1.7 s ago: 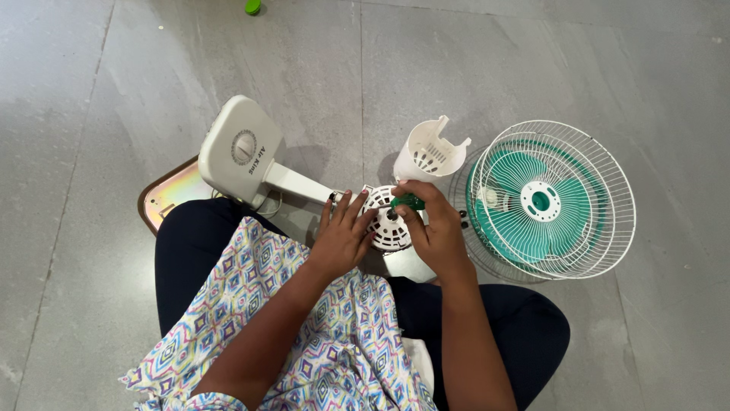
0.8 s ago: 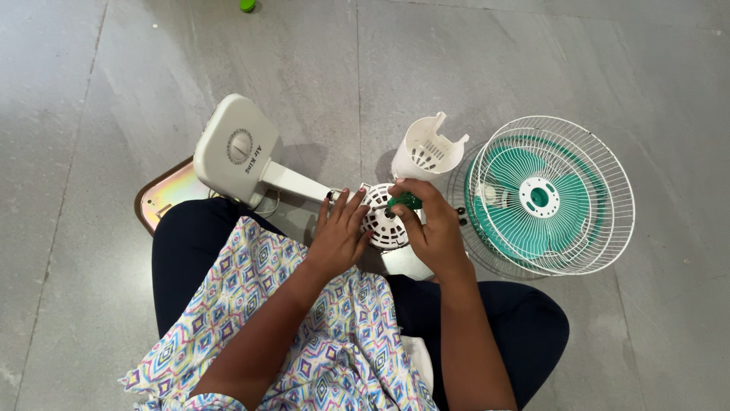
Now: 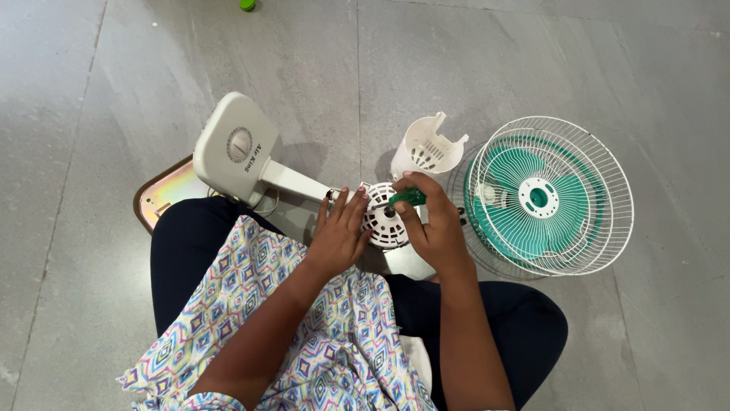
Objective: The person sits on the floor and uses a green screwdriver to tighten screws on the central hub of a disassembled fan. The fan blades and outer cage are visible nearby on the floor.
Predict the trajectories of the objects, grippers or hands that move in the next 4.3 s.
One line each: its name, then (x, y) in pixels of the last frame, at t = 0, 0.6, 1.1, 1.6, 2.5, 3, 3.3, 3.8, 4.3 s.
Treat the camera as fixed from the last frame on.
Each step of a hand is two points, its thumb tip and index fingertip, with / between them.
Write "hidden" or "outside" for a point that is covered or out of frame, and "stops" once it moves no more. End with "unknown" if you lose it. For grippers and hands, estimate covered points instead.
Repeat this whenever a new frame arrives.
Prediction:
right hand: (395, 203)/(407, 174) (386, 211)/(396, 181) (381, 210)/(401, 173) (381, 212)/(402, 171) (394, 204)/(401, 166) (389, 207)/(396, 178) (392, 205)/(400, 181) stops

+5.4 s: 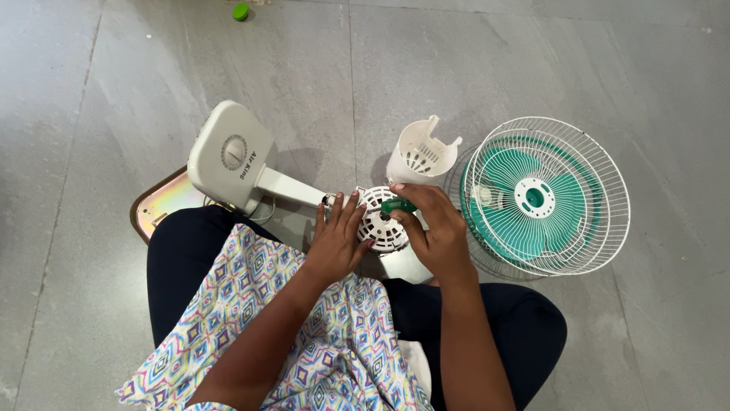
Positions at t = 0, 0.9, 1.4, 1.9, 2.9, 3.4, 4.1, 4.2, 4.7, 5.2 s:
green-handled screwdriver: (395, 205) (400, 212) (393, 227) (381, 213) (380, 215) (398, 223) (378, 216) (376, 216) (378, 217) hidden
left hand: (371, 240)/(361, 205) (371, 236)/(362, 203) (367, 220)/(371, 201) (367, 224)/(367, 208) (369, 222)/(368, 209) (374, 221)/(366, 214) (369, 230)/(363, 216) (369, 232)/(365, 217) (371, 239)/(370, 216) (370, 242)/(368, 214)
right hand: (391, 210)/(398, 187) (377, 212)/(407, 203) (370, 214)/(408, 227) (389, 225)/(380, 198) (392, 236)/(378, 222) (382, 230)/(407, 219) (378, 224)/(395, 208) (375, 215)/(400, 208) (387, 222)/(390, 209) (360, 223)/(367, 210)

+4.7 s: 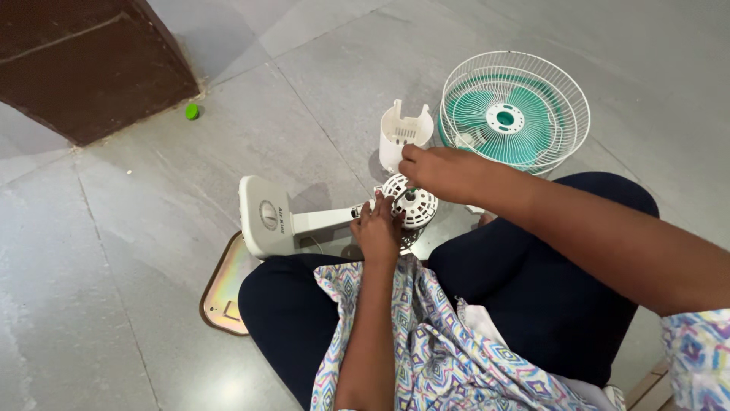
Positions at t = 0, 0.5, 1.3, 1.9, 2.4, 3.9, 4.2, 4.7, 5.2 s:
green-handled screwdriver: (406, 185) hidden hidden hidden hidden (411, 168) (415, 174) (407, 161) (403, 172)
left hand: (401, 215)/(389, 198) (401, 218)/(387, 197) (397, 219)/(385, 202) (400, 215)/(383, 196) (391, 205)/(383, 197) (392, 204)/(385, 199) (392, 204)/(385, 199) (395, 204)/(384, 191) (386, 203)/(383, 195)
right hand: (415, 184)/(411, 174) (395, 197)/(395, 185) (390, 187)/(388, 175) (401, 198)/(400, 188) (377, 181)/(375, 166) (401, 176)/(402, 155) (421, 174)/(409, 160) (393, 161)/(413, 155) (411, 175)/(398, 158)

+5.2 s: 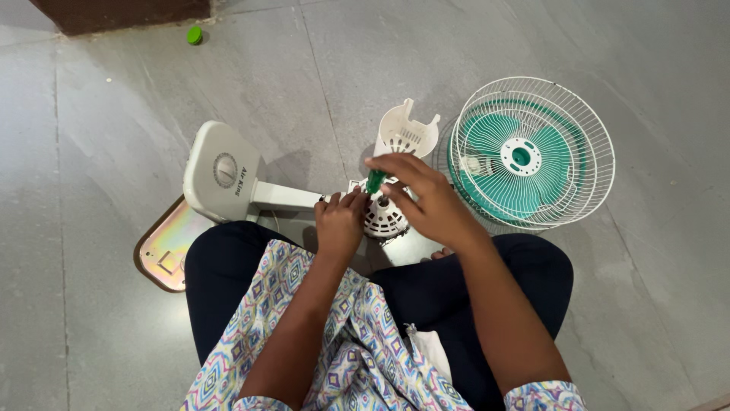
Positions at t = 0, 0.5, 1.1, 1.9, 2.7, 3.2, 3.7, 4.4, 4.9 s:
green-handled screwdriver: (374, 182) (371, 177) (375, 173) (371, 185) (389, 173) (384, 171) (373, 184) (382, 178) (368, 188)
left hand: (364, 203)/(364, 194) (371, 205)/(359, 186) (377, 213)/(360, 179) (366, 203)/(362, 195) (370, 205)/(360, 188) (364, 202)/(364, 190) (364, 203)/(363, 193) stops
right hand: (382, 188)/(373, 165) (378, 172)/(367, 155) (373, 166)/(384, 148) (375, 192)/(362, 167) (377, 165)/(402, 164) (369, 174)/(381, 156) (373, 187)/(374, 170) (367, 185)/(383, 163) (357, 198)/(360, 175)

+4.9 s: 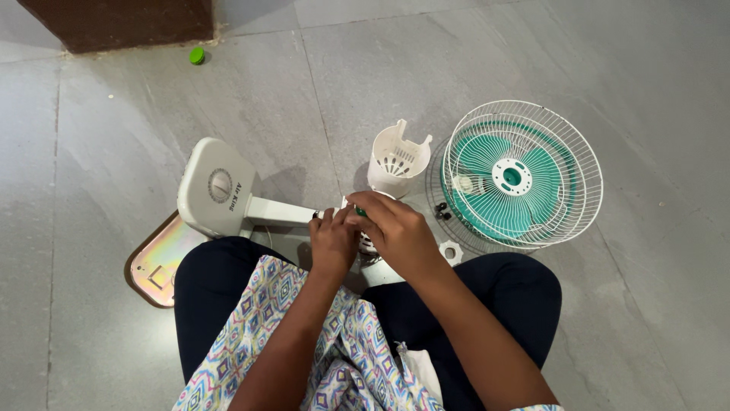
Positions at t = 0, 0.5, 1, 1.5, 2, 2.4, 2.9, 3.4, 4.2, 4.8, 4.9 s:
green-handled screwdriver: (360, 210) (365, 207) (360, 208) (362, 206) (361, 205) (369, 204) (370, 199) (370, 211) (379, 187) (371, 197) (369, 199)
left hand: (356, 227)/(354, 215) (355, 225)/(354, 214) (355, 227)/(354, 214) (354, 224)/(355, 214) (354, 224)/(353, 213) (357, 224)/(356, 211) (357, 227)/(354, 210) (355, 223)/(355, 210) (365, 227)/(351, 201) (365, 220)/(354, 192) (364, 211)/(356, 195)
right hand: (350, 219)/(352, 197) (356, 212)/(362, 182) (353, 215)/(356, 176) (360, 212)/(361, 178) (360, 212)/(361, 178) (361, 208)/(369, 186) (351, 201)/(375, 192) (370, 223)/(365, 200) (364, 184)/(386, 180) (354, 187)/(378, 188) (352, 189)/(375, 189)

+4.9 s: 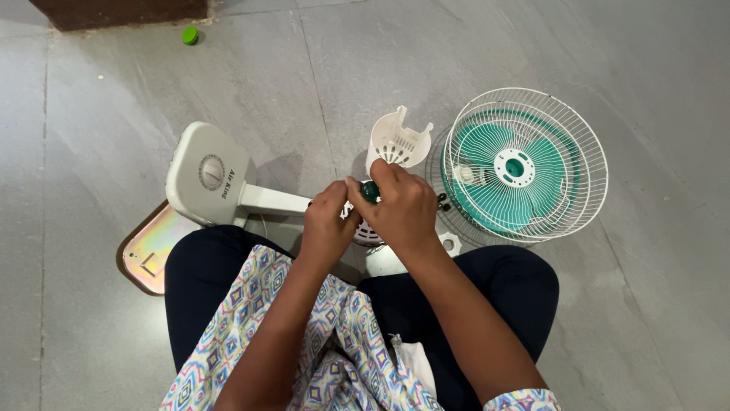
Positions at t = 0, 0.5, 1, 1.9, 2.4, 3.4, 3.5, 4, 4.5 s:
green-handled screwdriver: (368, 191) (373, 196) (366, 183) (368, 181) (364, 194) (355, 199) (358, 204) (346, 203) (345, 183)
left hand: (363, 203)/(354, 186) (365, 204)/(370, 186) (366, 199)/(367, 177) (375, 195)/(373, 173) (379, 200)/(377, 190) (377, 193)/(364, 195) (378, 199)/(366, 199) (370, 194)/(359, 205) (369, 181)/(360, 188)
right hand: (350, 180)/(375, 181) (376, 203)/(368, 180) (355, 178)/(373, 173) (364, 180)/(377, 170) (371, 199)/(356, 177) (371, 234)/(387, 171) (363, 229)/(382, 165) (363, 245)/(376, 181) (359, 250)/(374, 185)

